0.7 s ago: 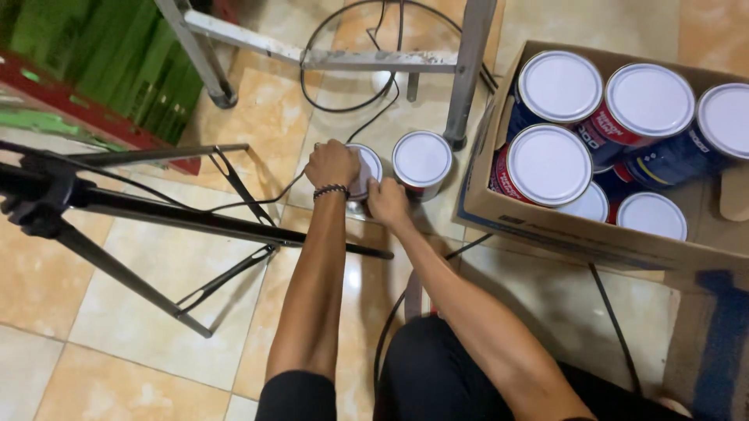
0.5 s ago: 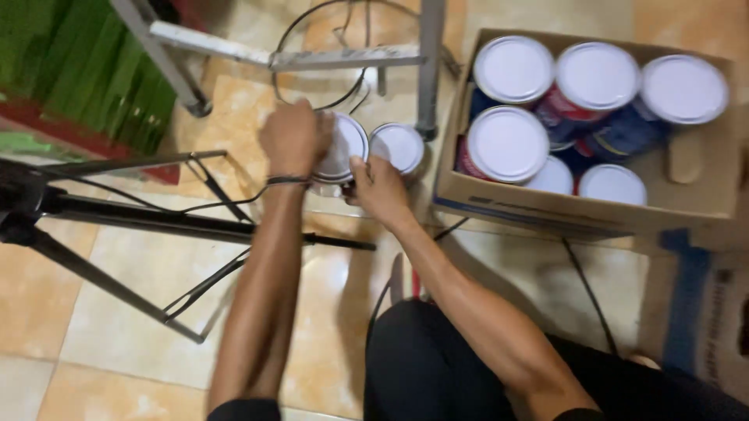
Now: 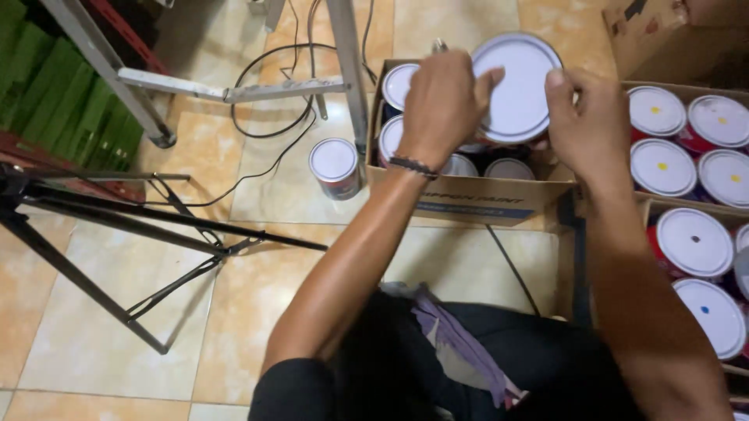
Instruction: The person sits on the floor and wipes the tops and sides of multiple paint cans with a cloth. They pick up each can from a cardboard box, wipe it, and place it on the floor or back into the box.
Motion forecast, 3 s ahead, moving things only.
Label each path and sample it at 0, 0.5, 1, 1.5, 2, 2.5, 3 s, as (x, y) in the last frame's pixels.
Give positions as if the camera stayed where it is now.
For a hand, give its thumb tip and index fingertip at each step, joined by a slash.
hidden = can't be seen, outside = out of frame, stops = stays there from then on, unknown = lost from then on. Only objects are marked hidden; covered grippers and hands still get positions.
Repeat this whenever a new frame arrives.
paint can with white lid: (515, 91) (510, 140) (455, 153) stops
paint can with white lid: (335, 166) (335, 166) (335, 166) (340, 176) (370, 150) (567, 135) (528, 143)
left hand: (492, 74)/(458, 89) (493, 126)/(471, 130) (390, 109)/(385, 117) (329, 168)/(316, 165) (343, 146)/(326, 118) (544, 136)/(526, 114) (512, 145)/(501, 143)
right hand: (553, 81)/(552, 99) (541, 123)/(534, 132) (472, 141)/(478, 139) (345, 169)/(366, 168) (392, 160)/(400, 144) (584, 133)/(590, 116) (558, 141)/(554, 148)

